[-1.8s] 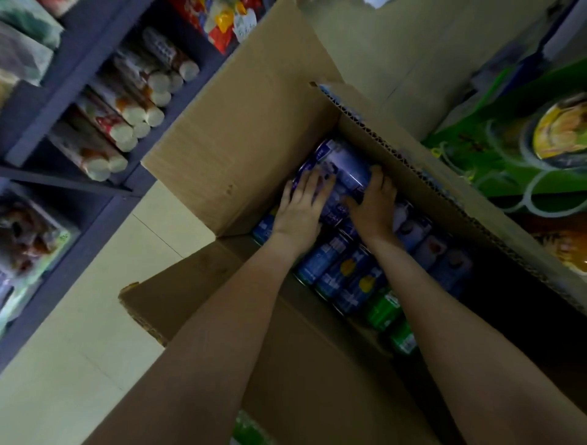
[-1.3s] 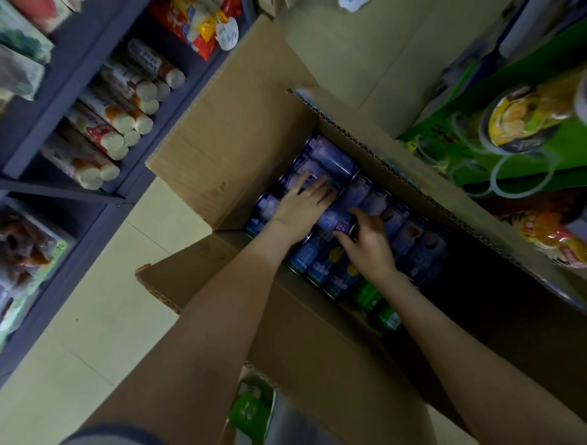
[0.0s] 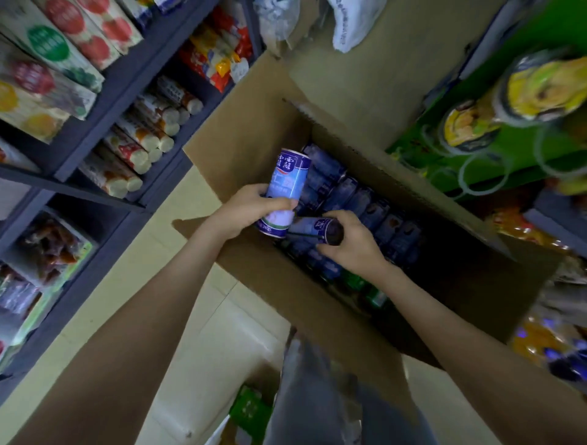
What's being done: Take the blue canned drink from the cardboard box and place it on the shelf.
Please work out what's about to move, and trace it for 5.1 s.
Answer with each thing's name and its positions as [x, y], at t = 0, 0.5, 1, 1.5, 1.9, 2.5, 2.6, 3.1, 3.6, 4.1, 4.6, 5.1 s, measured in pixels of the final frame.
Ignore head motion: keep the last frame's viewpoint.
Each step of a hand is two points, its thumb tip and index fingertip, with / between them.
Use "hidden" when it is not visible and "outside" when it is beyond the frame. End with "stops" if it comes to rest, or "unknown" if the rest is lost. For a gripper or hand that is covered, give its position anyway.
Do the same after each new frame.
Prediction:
blue almond drink can: [284, 193] outside hidden hidden hidden hidden hidden hidden hidden hidden hidden hidden
blue almond drink can: [315, 230] outside hidden hidden hidden hidden hidden hidden hidden hidden hidden hidden
left hand: [298, 208]/[293, 202] outside unknown
right hand: [317, 246]/[323, 216] outside unknown

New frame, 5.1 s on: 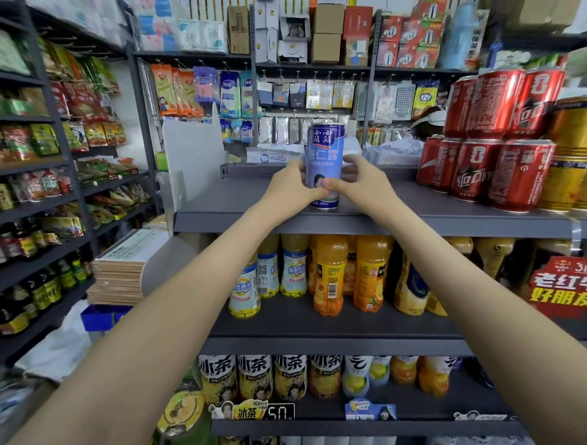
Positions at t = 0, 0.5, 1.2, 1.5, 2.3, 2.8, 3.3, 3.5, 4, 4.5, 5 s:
left hand: [332, 188]/[312, 165] [157, 373]/[156, 346] outside outside outside outside outside outside outside outside outside
right hand: [322, 180]/[341, 159] [179, 365]/[182, 335] outside outside outside outside outside outside outside outside outside

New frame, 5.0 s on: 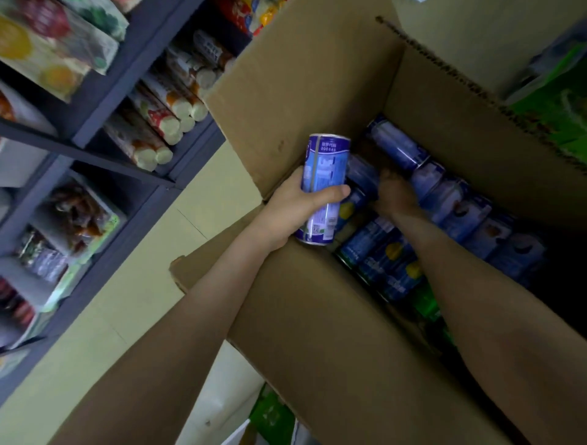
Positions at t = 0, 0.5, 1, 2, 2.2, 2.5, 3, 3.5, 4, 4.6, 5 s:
blue almond drink can: [323, 189] [473, 212] hidden hidden hidden hidden hidden hidden hidden hidden hidden
blue almond drink can: [363, 175] outside hidden hidden hidden hidden hidden hidden hidden hidden hidden
left hand: [345, 192]/[337, 175] [516, 233]/[498, 184] unknown
right hand: [371, 200]/[385, 174] [564, 267]/outside unknown

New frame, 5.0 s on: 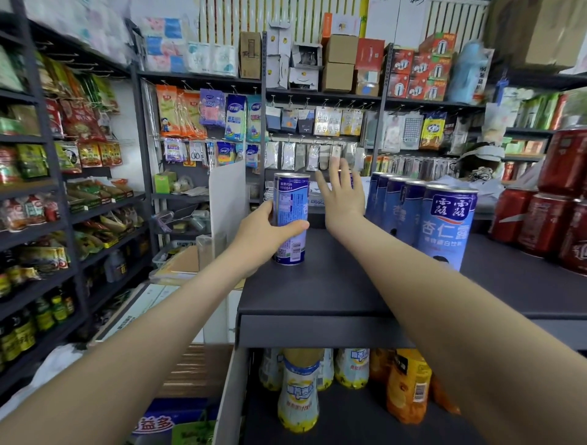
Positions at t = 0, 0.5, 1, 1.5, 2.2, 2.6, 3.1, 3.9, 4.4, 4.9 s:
blue almond drink can: [291, 218] [318, 216] [347, 213] [350, 210] [345, 208] [349, 209] [349, 208] [371, 211] hidden hidden
blue almond drink can: [348, 195] [410, 172] [410, 172] [410, 172] hidden hidden hidden hidden hidden hidden
left hand: [306, 223]/[294, 204] [333, 221]/[325, 208] [360, 217]/[349, 209] [356, 211]/[340, 201] [349, 204]/[345, 199] [360, 211]/[348, 206] [358, 211]/[346, 198] [364, 221]/[337, 188] unknown
right hand: [329, 210]/[322, 165] [355, 152]/[326, 141] [377, 185]/[378, 172] [390, 187]/[385, 189] [401, 177]/[405, 193] [396, 177]/[397, 187] [413, 201]/[399, 181] [416, 188]/[401, 160] outside unknown

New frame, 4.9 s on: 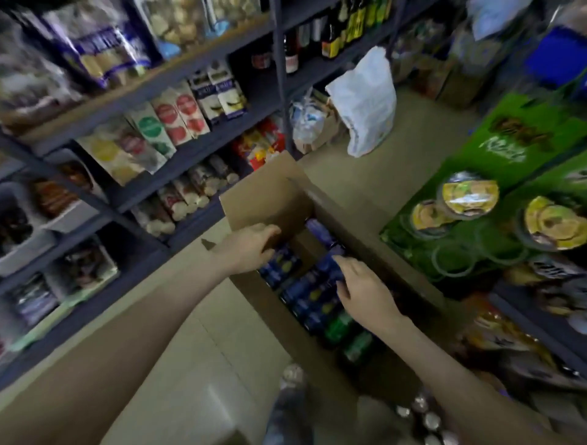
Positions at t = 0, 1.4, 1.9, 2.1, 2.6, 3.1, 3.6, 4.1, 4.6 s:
blue almond drink can: hidden hidden [307, 245] [298, 248] [284, 250] [304, 237] outside hidden hidden
left hand: [274, 248]/[279, 226] [294, 261]/[298, 238] [310, 260]/[311, 249] [307, 258]/[304, 252] [289, 257]/[293, 252] [315, 248]/[318, 239] unknown
right hand: [335, 278]/[334, 249] [322, 268]/[310, 257] [304, 247]/[309, 233] [323, 246]/[322, 239] [324, 268]/[318, 264] [324, 255]/[338, 239] unknown

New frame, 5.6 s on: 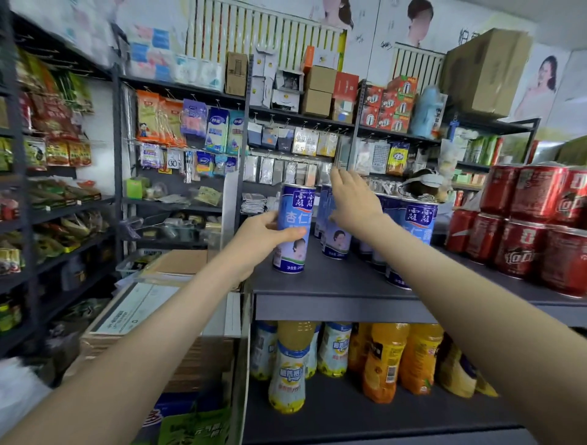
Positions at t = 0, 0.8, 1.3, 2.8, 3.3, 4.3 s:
blue almond drink can: [415, 234] [415, 234] [415, 234] [415, 234] [409, 245] [404, 299]
blue almond drink can: [294, 228] [298, 229] [301, 229] [355, 232] [354, 230] hidden
blue almond drink can: [338, 229] [341, 226] [339, 224] [342, 210] [342, 210] hidden
left hand: [304, 234]/[301, 219] [309, 233]/[305, 217] [312, 235]/[304, 214] [363, 238]/[351, 230] [361, 236]/[352, 232] outside
right hand: [337, 207]/[337, 163] [334, 218]/[333, 186] [344, 208]/[333, 179] [395, 214]/[416, 173] [389, 243]/[407, 226] outside

